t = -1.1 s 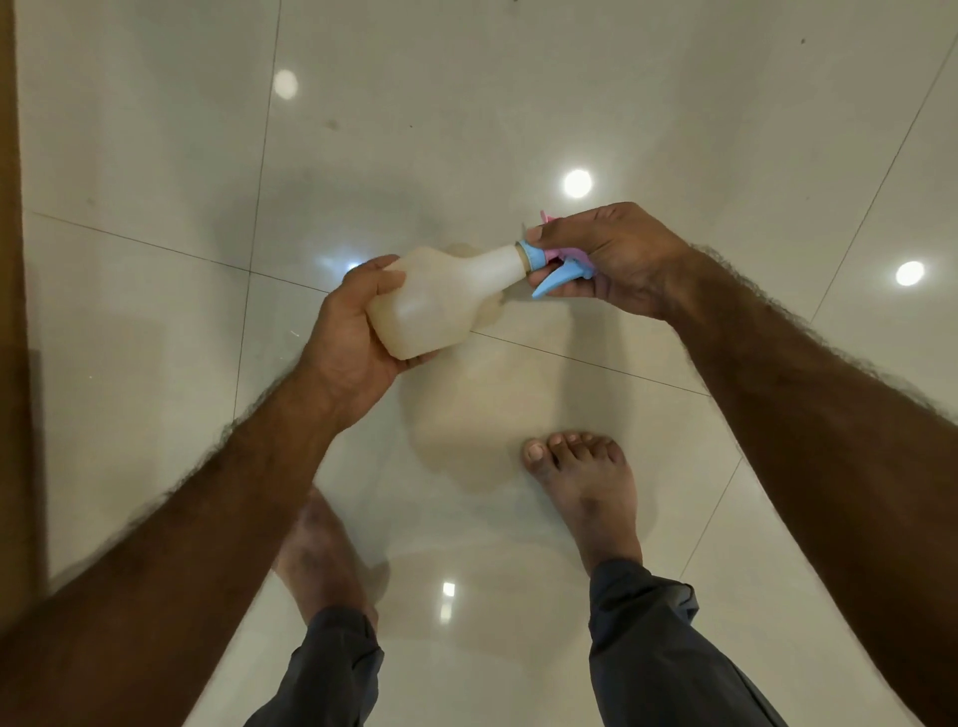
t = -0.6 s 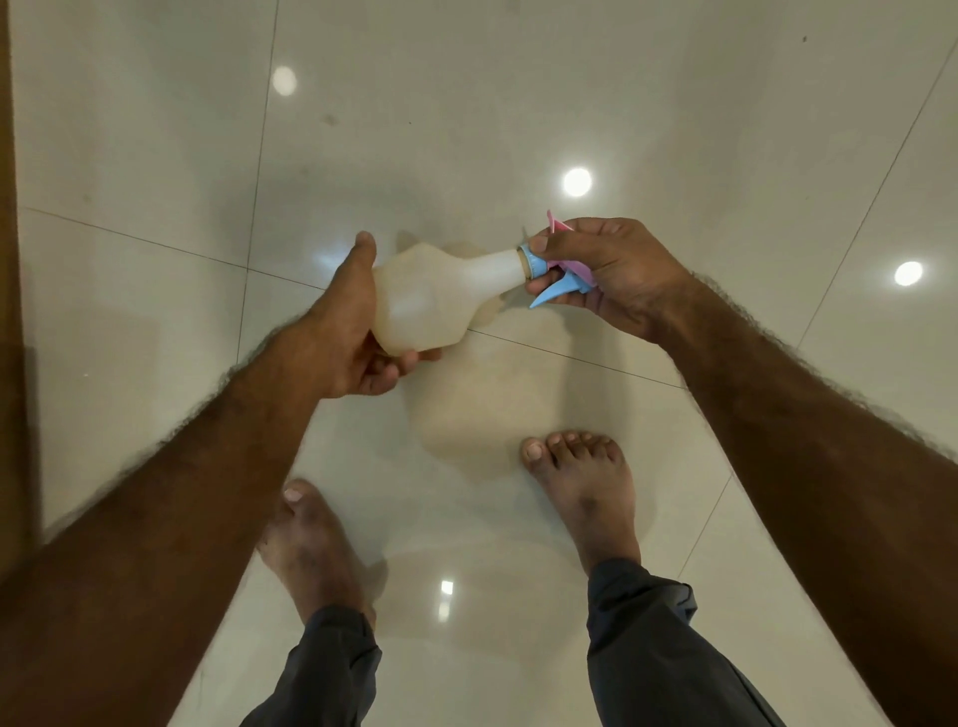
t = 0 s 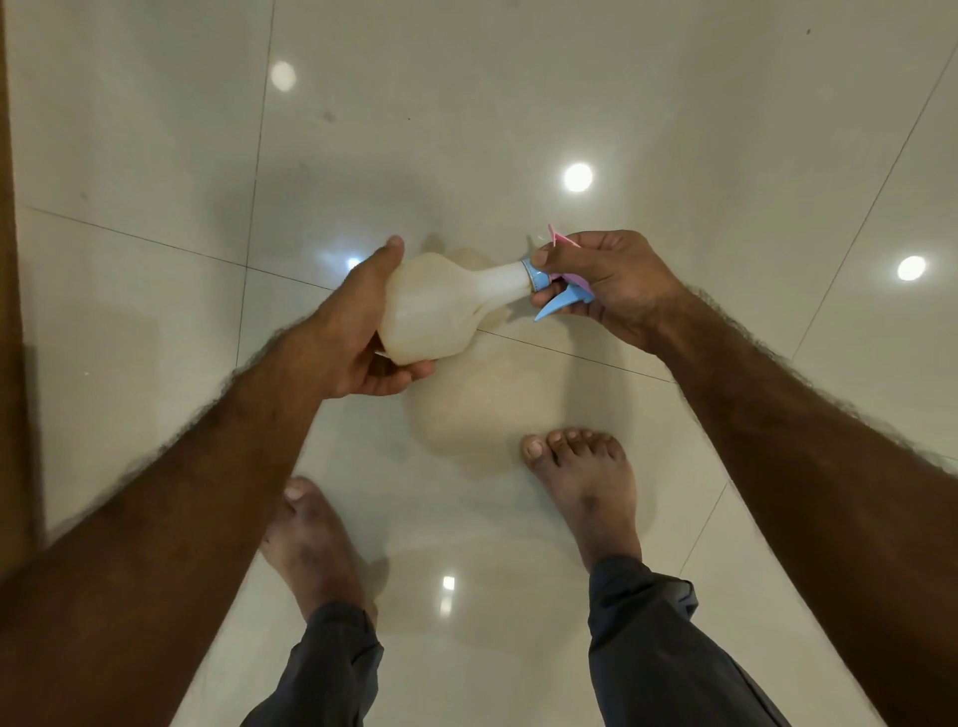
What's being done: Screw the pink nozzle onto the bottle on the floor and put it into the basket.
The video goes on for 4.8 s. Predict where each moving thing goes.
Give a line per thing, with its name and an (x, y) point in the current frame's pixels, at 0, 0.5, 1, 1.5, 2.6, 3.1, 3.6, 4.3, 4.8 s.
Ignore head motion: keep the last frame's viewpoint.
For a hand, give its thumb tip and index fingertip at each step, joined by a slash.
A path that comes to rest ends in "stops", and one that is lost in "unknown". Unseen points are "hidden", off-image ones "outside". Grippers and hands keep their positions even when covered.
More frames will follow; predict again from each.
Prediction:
white spray bottle with pink nozzle and blue trigger: (449, 303) (452, 319) (484, 385) (477, 369) (345, 268) hidden hidden hidden hidden
left hand: (399, 237)/(437, 311) (400, 264)/(437, 309) (501, 387)/(485, 346) (480, 368)/(500, 354) (310, 315)/(340, 314) unknown
right hand: (542, 257)/(539, 269) (527, 258)/(527, 268) (503, 287)/(516, 291) (471, 267)/(467, 279) (267, 161)/(323, 203) unknown

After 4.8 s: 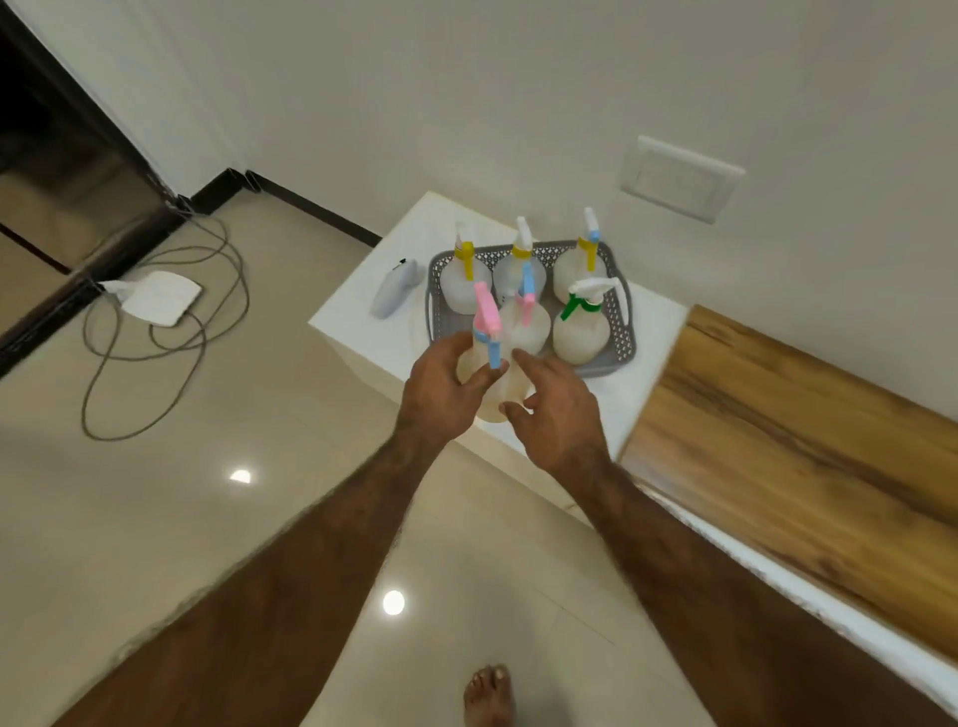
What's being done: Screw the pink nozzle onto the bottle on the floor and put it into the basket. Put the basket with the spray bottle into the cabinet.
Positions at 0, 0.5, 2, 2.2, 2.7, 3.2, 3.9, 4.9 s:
white spray bottle with pink nozzle and blue trigger: (493, 367) (467, 316) (468, 334) (473, 344) (526, 403) (725, 518) outside outside
gray plastic basket of spray bottles: (528, 312) (528, 312) (519, 335) (525, 344) (587, 398) (775, 528) outside outside
left hand: (502, 363)/(485, 342) (476, 312)/(463, 296) (430, 319)/(436, 329) (433, 332)/(439, 341) (487, 373)/(495, 380) (683, 459)/(681, 472) outside (945, 722)/(924, 713)
right hand: (503, 405)/(517, 352) (482, 343)/(488, 314) (636, 301)/(623, 313) (650, 315)/(636, 324) (761, 414)/(737, 425) outside outside outside

